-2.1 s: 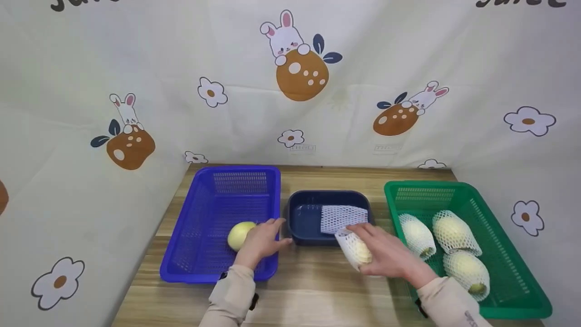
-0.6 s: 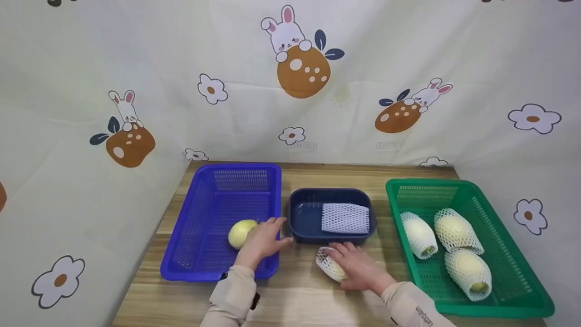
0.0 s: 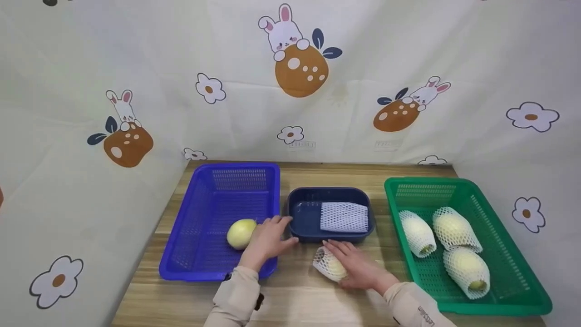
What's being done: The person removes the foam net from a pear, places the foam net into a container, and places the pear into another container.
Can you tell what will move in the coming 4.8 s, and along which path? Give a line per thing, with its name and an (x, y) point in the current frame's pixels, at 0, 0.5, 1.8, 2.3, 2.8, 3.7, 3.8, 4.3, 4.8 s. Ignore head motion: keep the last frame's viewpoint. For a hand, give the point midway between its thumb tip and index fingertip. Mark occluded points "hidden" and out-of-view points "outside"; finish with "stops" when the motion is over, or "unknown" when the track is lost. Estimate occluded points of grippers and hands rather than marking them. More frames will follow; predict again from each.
white foam net: (330, 263) (335, 264) (336, 267) (337, 268) (341, 270) stops
left hand: (292, 231) (318, 253) (321, 262) (320, 266) (327, 266) stops
right hand: (329, 266) (333, 268) (338, 272) stops

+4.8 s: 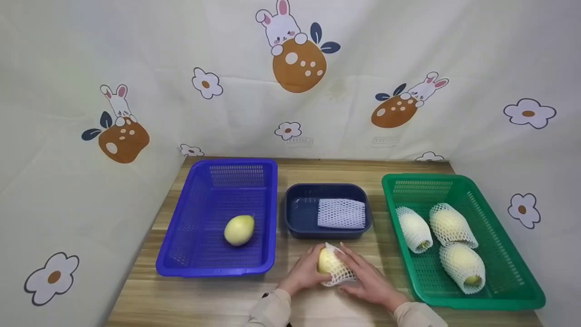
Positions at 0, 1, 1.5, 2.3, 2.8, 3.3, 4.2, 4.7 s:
yellow pear: (330, 263) (322, 259) (313, 250) (251, 217) (228, 214) (218, 211) (218, 215) (213, 223)
white foam net: (341, 266) (347, 263) (349, 251) (351, 187) (340, 177) (336, 184) (331, 195) (330, 201)
left hand: (325, 264) (320, 262) (309, 251) (248, 217) (223, 213) (214, 211) (213, 213) (209, 222)
right hand: (335, 271) (353, 265) (355, 251) (352, 201) (340, 190) unknown

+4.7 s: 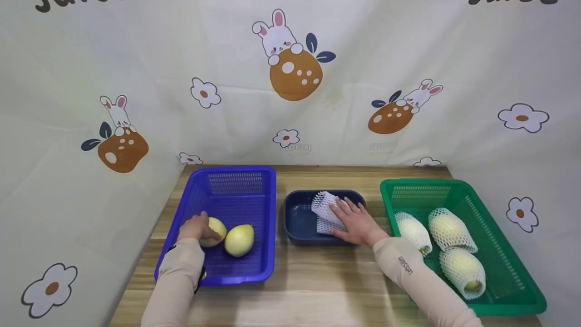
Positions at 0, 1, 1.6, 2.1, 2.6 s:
yellow pear: (212, 232) (213, 242) (212, 242) (210, 254) hidden
white foam net: (329, 208) (330, 216) (330, 217) (336, 217) (336, 217)
left hand: (208, 230) (209, 241) (208, 245) (214, 234) (231, 200)
right hand: (327, 220) (328, 226) (332, 223) (349, 211) (373, 200)

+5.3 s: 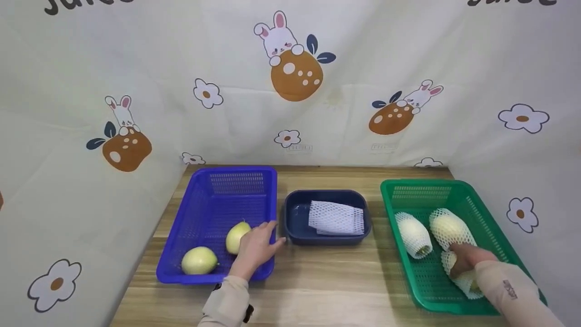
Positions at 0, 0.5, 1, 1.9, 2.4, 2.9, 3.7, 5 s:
yellow pear: hidden hidden (461, 264) (406, 229) (359, 251) (342, 258) (338, 257) (336, 261)
white foam net: hidden hidden (460, 266) (407, 233) (358, 253) (339, 257) (335, 256) (334, 261)

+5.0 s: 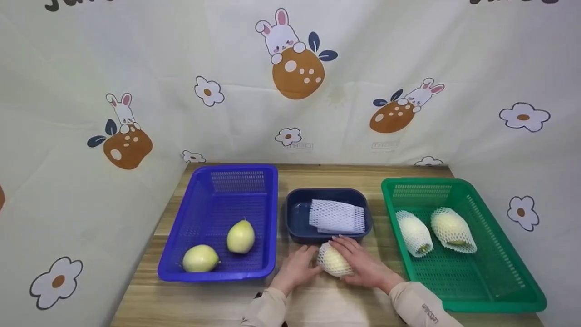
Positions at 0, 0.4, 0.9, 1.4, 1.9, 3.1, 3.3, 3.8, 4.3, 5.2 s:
white foam net: (335, 259) (335, 261) (334, 260) (337, 262) (340, 263) (344, 264) stops
left hand: (317, 262) (320, 261) (322, 259) (322, 258) (322, 257) (329, 259) (329, 260) (332, 259) (333, 261) (333, 264)
right hand: (333, 263) (332, 265) (332, 266) (337, 269) (341, 266) stops

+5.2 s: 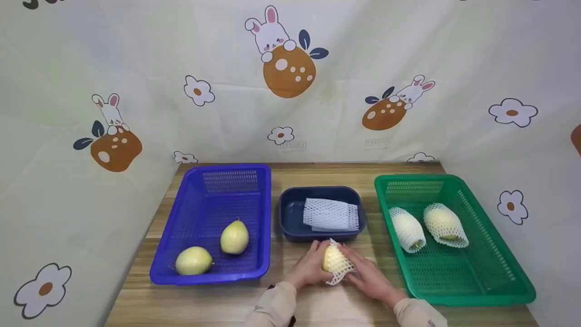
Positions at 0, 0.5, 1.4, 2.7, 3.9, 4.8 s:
yellow pear: (334, 261) (332, 260) (327, 258) (298, 225) (236, 177) (223, 205)
white foam net: (340, 263) (340, 264) (343, 265) (342, 230) (345, 181) (330, 186)
left hand: (328, 262) (325, 263) (324, 262) (294, 227) (233, 179) (219, 204)
right hand: (339, 263) (338, 265) (344, 261) (350, 229) (351, 180) (335, 185)

